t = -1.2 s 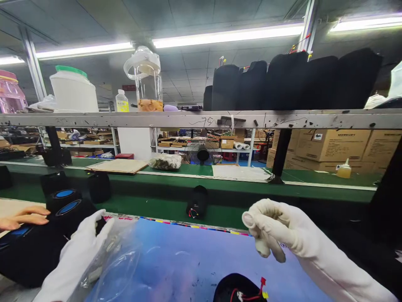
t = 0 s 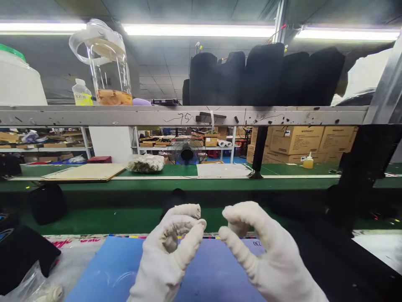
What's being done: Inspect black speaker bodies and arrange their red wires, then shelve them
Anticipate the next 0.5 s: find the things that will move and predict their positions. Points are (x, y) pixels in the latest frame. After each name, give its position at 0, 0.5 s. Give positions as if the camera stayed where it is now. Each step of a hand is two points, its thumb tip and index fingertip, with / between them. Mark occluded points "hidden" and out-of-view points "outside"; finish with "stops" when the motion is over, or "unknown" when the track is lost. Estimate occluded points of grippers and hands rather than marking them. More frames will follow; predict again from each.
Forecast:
small white rubber finger cot: (201, 224) (208, 236)
left hand: (206, 221)/(202, 230) (210, 233)/(209, 239)
right hand: (223, 231)/(220, 220) (214, 253)/(209, 225)

